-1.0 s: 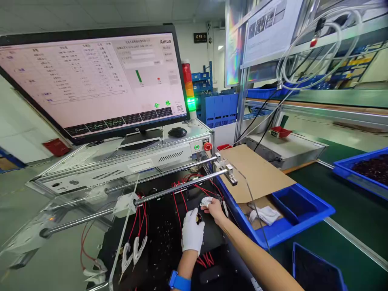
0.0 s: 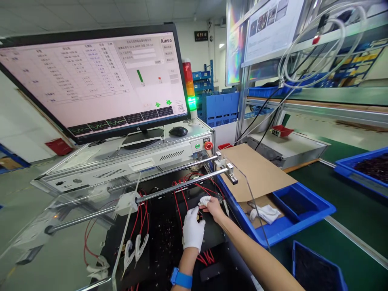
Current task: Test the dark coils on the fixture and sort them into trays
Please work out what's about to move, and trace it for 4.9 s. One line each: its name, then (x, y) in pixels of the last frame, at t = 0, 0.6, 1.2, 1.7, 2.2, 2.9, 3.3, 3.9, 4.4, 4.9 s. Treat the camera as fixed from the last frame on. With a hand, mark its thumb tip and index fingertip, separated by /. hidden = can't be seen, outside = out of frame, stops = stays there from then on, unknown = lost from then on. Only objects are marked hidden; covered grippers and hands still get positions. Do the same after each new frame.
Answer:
left hand: (201, 221)/(199, 207) (201, 221)/(198, 207) (201, 220)/(198, 207) (201, 220)/(198, 207) (201, 221)/(187, 202) (202, 217)/(187, 202) (194, 216)/(193, 209) (196, 222)/(189, 207) (201, 220)/(187, 204) (202, 223)/(188, 204)
right hand: (201, 200)/(200, 201) (199, 201)/(200, 203) (198, 204)/(199, 205) (205, 206)/(201, 206) (198, 209)/(198, 211) (198, 214)/(196, 213) (196, 215)/(196, 212) (197, 214)/(196, 211) (196, 217)/(199, 218) (201, 208)/(201, 208)

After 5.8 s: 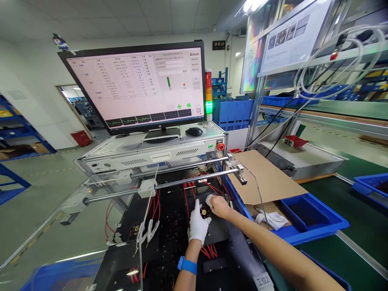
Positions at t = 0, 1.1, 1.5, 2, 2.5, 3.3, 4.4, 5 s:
white test clip with red leads: hidden hidden hidden hidden (232, 213) hidden (218, 211) (205, 205)
white test clip with red leads: hidden hidden hidden hidden hidden (228, 230) hidden (223, 218)
left hand: (208, 219)/(197, 200) (209, 222)/(196, 202) (209, 221)/(196, 202) (196, 220)/(193, 205) (202, 227)/(205, 222) (214, 219)/(218, 218) (211, 220)/(214, 219) (207, 219)/(209, 218)
right hand: (214, 205)/(211, 206) (209, 208)/(207, 211) (204, 209)/(204, 210) (211, 202)/(210, 195) (224, 199)/(222, 192) unknown

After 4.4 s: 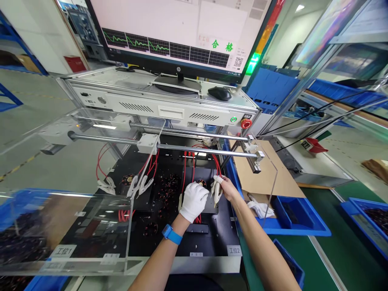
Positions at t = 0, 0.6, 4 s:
white test clip with red leads: (216, 188) (203, 184) (203, 184)
left hand: (207, 194)/(209, 195) (203, 192)/(205, 192) (104, 173)/(88, 166)
right hand: (213, 177)/(215, 179) (214, 194)/(219, 187) (95, 212)/(109, 195)

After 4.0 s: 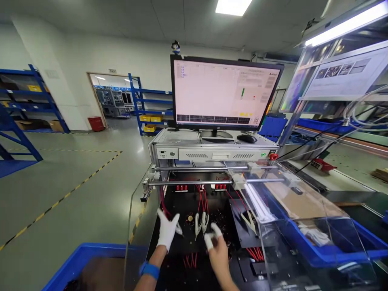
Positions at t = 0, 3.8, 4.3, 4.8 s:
white test clip with red leads: (176, 226) hidden hidden (160, 238)
left hand: (174, 214)/(158, 208) (190, 214)/(187, 211) (191, 218)/(189, 215) (196, 222)/(188, 214)

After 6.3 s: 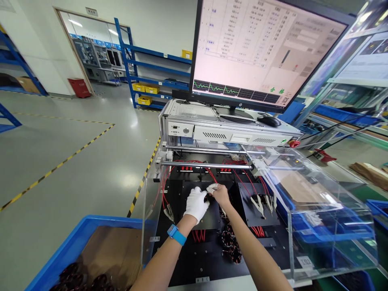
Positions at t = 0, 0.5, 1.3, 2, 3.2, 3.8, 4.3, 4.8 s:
left hand: (208, 203)/(206, 196) (208, 203)/(207, 194) (206, 203)/(197, 185) (207, 202)/(199, 187) (199, 195)/(201, 192) (191, 213)/(203, 204) (208, 210)/(211, 209) (210, 209)/(213, 209)
right hand: (207, 188)/(208, 189) (212, 189)/(211, 187) (207, 193)/(206, 197) (204, 196)/(205, 195) (207, 201)/(203, 202) (222, 201)/(222, 191) (216, 205)/(221, 195) unknown

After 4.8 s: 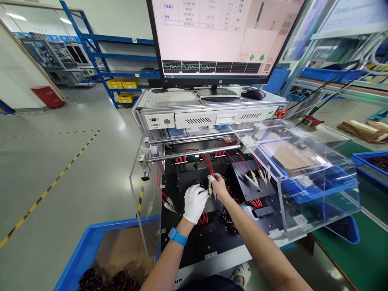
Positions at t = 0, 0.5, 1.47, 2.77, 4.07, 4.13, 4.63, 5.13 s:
dark wound coil: (199, 186) (200, 186) (192, 188) (197, 187) hidden hidden hidden hidden
dark wound coil: hidden hidden hidden hidden hidden hidden (242, 214) (255, 201)
clear sliding safety cover: (303, 178) (303, 178) (303, 178) (290, 182) (212, 179) stops
white test clip with red leads: (252, 179) (252, 179) (252, 179) (252, 179) (241, 172) (240, 176) (242, 195) (242, 195)
white test clip with red leads: (170, 205) (170, 205) (168, 205) (179, 195) (179, 195) (179, 195) (179, 195) hidden
white test clip with red leads: hidden (216, 181) (208, 188) stops
left hand: (207, 195)/(210, 194) (207, 195)/(209, 194) (171, 200)/(170, 198) (221, 197)/(213, 183) (253, 171)/(241, 165) (254, 174)/(241, 167) (252, 226)/(246, 217) (263, 204)/(254, 202)

